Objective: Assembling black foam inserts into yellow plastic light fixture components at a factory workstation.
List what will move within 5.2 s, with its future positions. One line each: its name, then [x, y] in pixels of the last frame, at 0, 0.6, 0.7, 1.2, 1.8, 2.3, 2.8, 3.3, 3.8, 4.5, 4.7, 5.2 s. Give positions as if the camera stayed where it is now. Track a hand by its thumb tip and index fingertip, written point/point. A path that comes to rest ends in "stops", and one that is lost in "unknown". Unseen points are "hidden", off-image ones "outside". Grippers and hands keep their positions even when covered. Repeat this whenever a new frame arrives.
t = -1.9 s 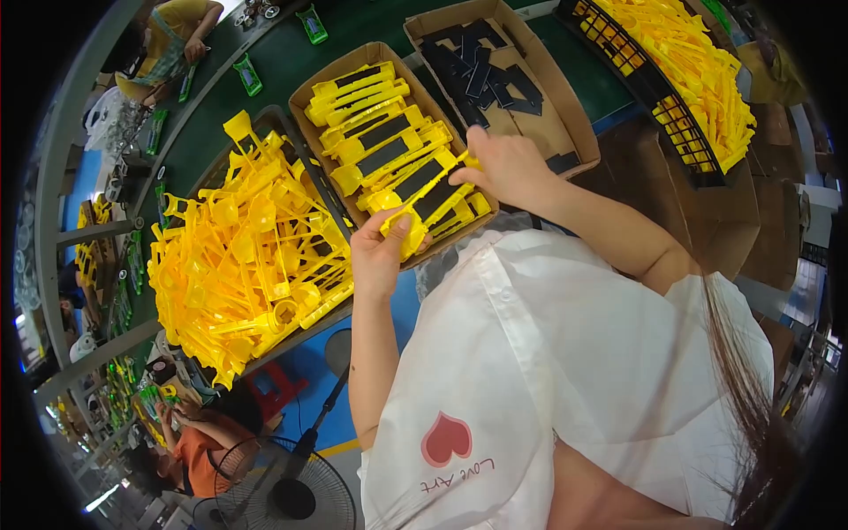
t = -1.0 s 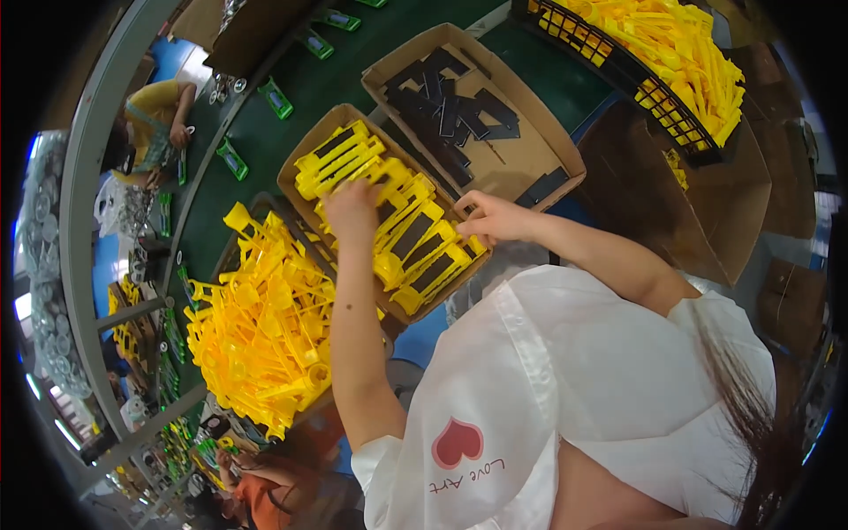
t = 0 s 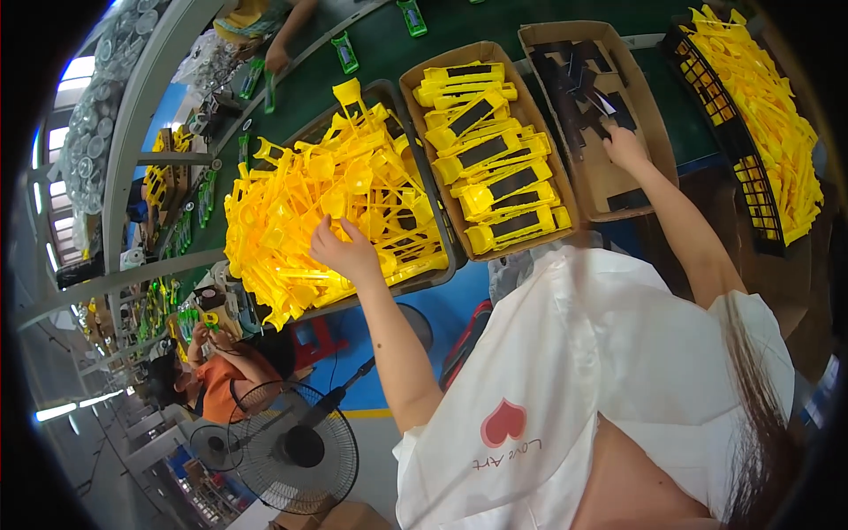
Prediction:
yellow plastic housing: hidden [327, 175] [430, 163] [504, 172] [519, 195] [531, 193] [525, 199] [512, 203] stops
black rectangular insert: [600, 127] [583, 145] [581, 148] [556, 182] [530, 190] [537, 193] [529, 199] [518, 202] stops
yellow plastic housing: hidden hidden hidden hidden hidden hidden hidden [389, 204] [405, 178] [440, 158] [474, 169] [488, 150]
black rectangular insert: hidden [627, 153] [627, 153] [627, 153] [627, 153] [627, 153] [627, 153] [621, 155] [614, 136] [561, 183] [573, 151] [540, 171]
left hand: [343, 220]/[328, 214] [354, 211]/[351, 202] [421, 200]/[433, 186] [470, 197]/[466, 183] [490, 204]/[490, 195] [514, 210]/[502, 206] [512, 206]/[495, 181] [411, 209]/[399, 218] [433, 223]/[444, 217] [443, 204]/[445, 196] [440, 199]/[441, 192] [476, 188]/[487, 178]
right hand: [605, 138]/[608, 132] [570, 159]/[564, 151] [563, 163]/[556, 155] [568, 177]/[576, 182] [548, 183]/[560, 185] [547, 181]/[562, 169] [560, 200]/[564, 186] [623, 156]/[629, 145] [618, 148]/[618, 149] [568, 187]/[561, 177] [566, 162]/[559, 156] [555, 170]/[555, 174]

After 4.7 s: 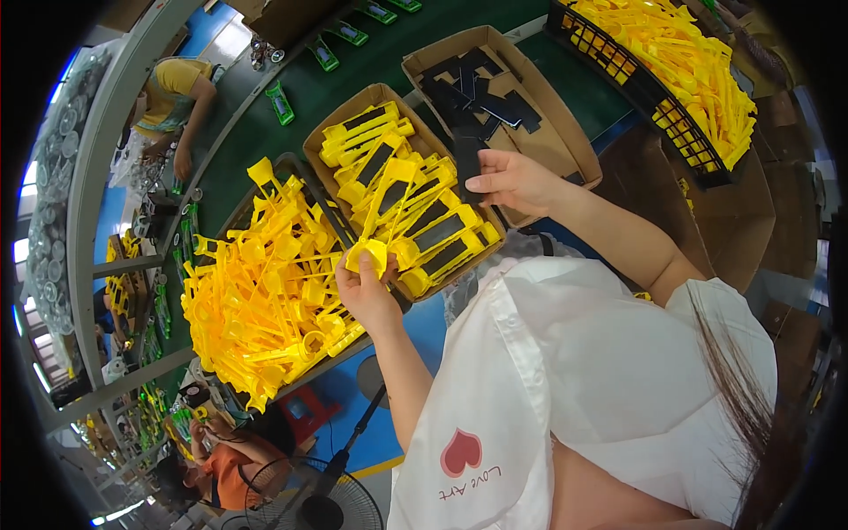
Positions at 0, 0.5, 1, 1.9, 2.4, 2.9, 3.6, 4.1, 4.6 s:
yellow plastic housing: [384, 216] [388, 195] [424, 213] [431, 225] [442, 219] [411, 189] [405, 209] stops
black rectangular insert: [468, 168] [440, 200] [435, 210] [438, 220] [449, 220] [416, 187] [409, 206] stops
yellow plastic housing: hidden hidden hidden hidden hidden hidden hidden [293, 306] [370, 294]
left hand: [361, 254]/[361, 247] [387, 235]/[397, 221] [406, 237]/[406, 228] [416, 240]/[414, 232] [448, 233]/[428, 245] [420, 185]/[405, 183] [276, 286]/[262, 290] [248, 306]/[244, 293] [323, 264]/[334, 239]
right hand: [467, 180]/[461, 176] [458, 192]/[460, 196] [453, 197]/[453, 201] [455, 202]/[468, 197] [456, 215]/[469, 193] [447, 165]/[450, 166] [514, 139]/[519, 135] [523, 147]/[527, 151] [507, 144]/[509, 147]

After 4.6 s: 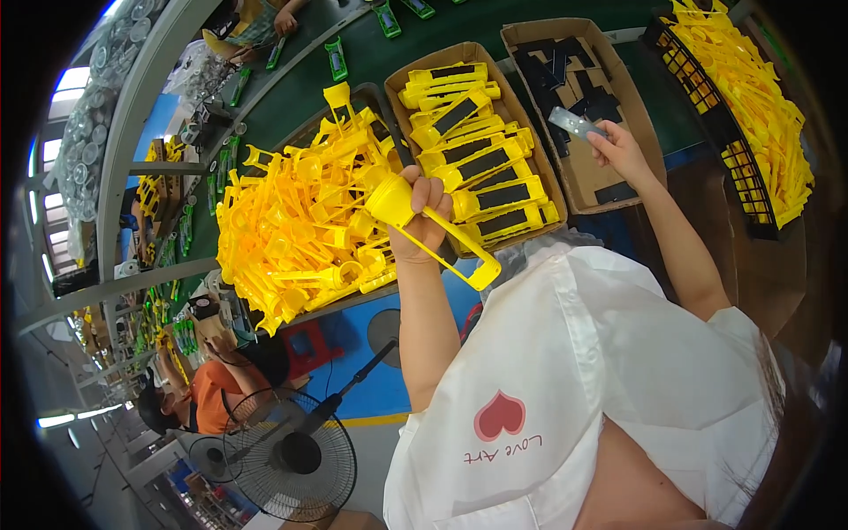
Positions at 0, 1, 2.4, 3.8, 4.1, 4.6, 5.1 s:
yellow plastic housing: [432, 232] [508, 189] [505, 193] [509, 191] [520, 180] [447, 95] [457, 99]
black rectangular insert: [578, 126] [518, 187] [516, 190] [515, 192] [524, 181] [446, 98] hidden
left hand: [393, 190]/[411, 169] [477, 203]/[478, 194] [480, 200]/[482, 197] [495, 203]/[485, 197] [506, 190]/[496, 185] [466, 132]/[440, 109] [372, 165]/[367, 155]
right hand: [590, 134]/[590, 138] [540, 183]/[549, 188] [535, 181]/[544, 176] [538, 182]/[552, 175] [519, 195]/[534, 160] [594, 113]/[593, 106] [598, 129]/[606, 119]

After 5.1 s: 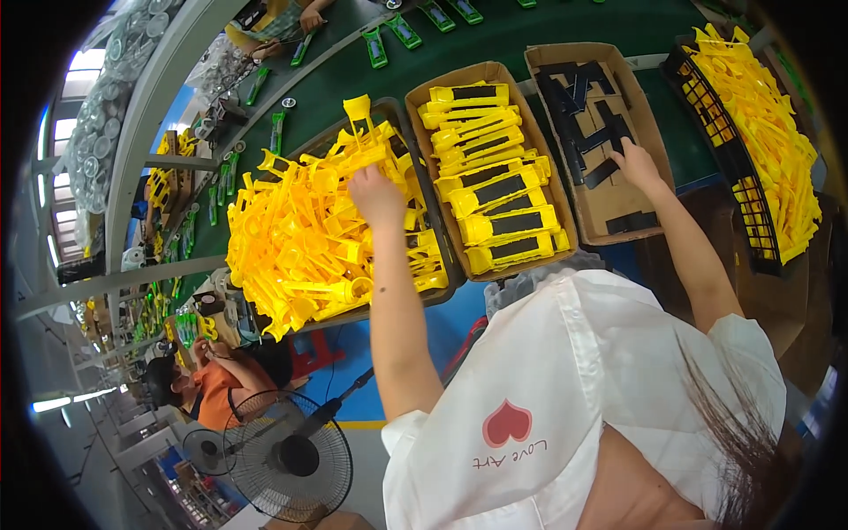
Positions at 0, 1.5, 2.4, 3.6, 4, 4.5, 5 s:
yellow plastic housing: [363, 162] [537, 183] [515, 207] [516, 213] [518, 207] [521, 210] [534, 209]
black rectangular insert: [600, 172] [540, 195] [545, 189] [527, 207] [527, 201] [527, 207] [541, 208]
left hand: [387, 182]/[383, 171] [503, 204]/[511, 190] [485, 241]/[491, 223] [491, 233]/[488, 222] [489, 232]/[487, 220] [497, 225]/[496, 218] [526, 215]/[510, 220]
right hand: [612, 158]/[620, 148] [548, 205]/[544, 196] [555, 193]/[554, 196] [544, 177]/[540, 187] [551, 179]/[541, 183] [547, 190]/[565, 168] [537, 215]/[554, 191]

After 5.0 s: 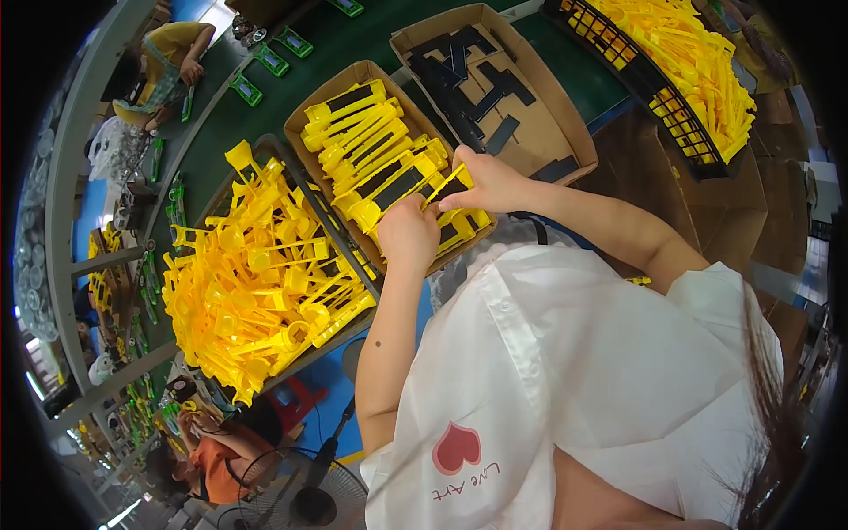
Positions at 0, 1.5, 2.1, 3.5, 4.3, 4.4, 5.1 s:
yellow plastic housing: [441, 196] [399, 189] stops
black rectangular insert: [448, 193] [401, 188] stops
yellow plastic housing: hidden [286, 320] [264, 302] [393, 256] [410, 248] [418, 238] [364, 115]
black rectangular insert: hidden [483, 109] [491, 128] [402, 252] [415, 245] [422, 237] [374, 112]
left hand: [436, 205]/[422, 216] [318, 321]/[297, 311] [296, 326]/[310, 318] [376, 274]/[380, 262] [392, 268]/[392, 256] [416, 257]/[400, 253] [372, 125]/[357, 107]
right hand: [447, 202]/[459, 171] [497, 118]/[499, 112] [502, 140]/[506, 139] [421, 238]/[436, 234] [436, 216]/[447, 196] [438, 219]/[444, 198] [472, 145]/[477, 129]

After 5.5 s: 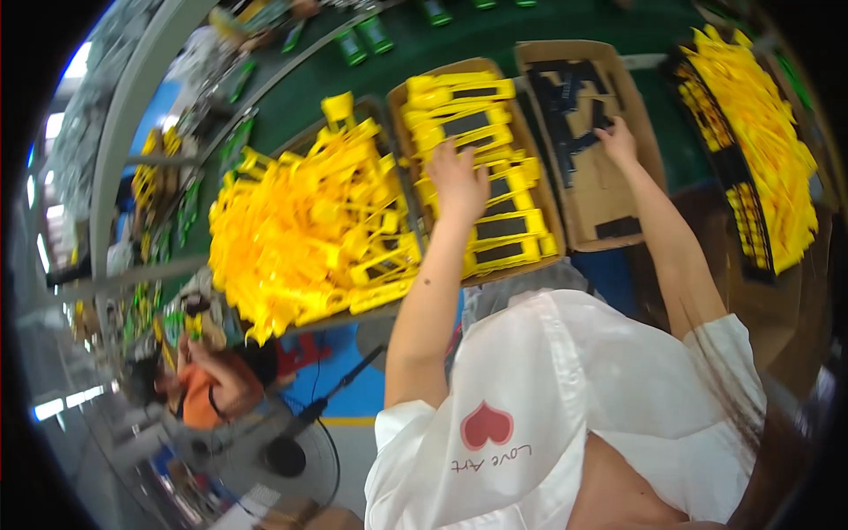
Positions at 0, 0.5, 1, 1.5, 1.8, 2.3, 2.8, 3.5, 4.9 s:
yellow plastic housing: hidden hidden [266, 229] [458, 184] [460, 219] [466, 237] [482, 235] [468, 206] [462, 129]
black rectangular insert: hidden [599, 107] [596, 158] [509, 203] [499, 232] [479, 234] [490, 234] [465, 196] [471, 127]
left hand: [477, 165]/[466, 149] [338, 225]/[325, 194] [295, 239]/[299, 232] [459, 226]/[474, 212] [430, 235]/[430, 225] [439, 242]/[445, 239] [461, 248]/[457, 240] [475, 195]/[476, 214] [424, 234]/[400, 231]
right hand: [596, 130]/[608, 121] [585, 116]/[604, 107] [585, 162]/[592, 158] [506, 206]/[508, 203] [521, 215]/[523, 223] [497, 223]/[508, 228] [507, 217]/[520, 202] [562, 171]/[569, 162] [577, 186]/[583, 167]

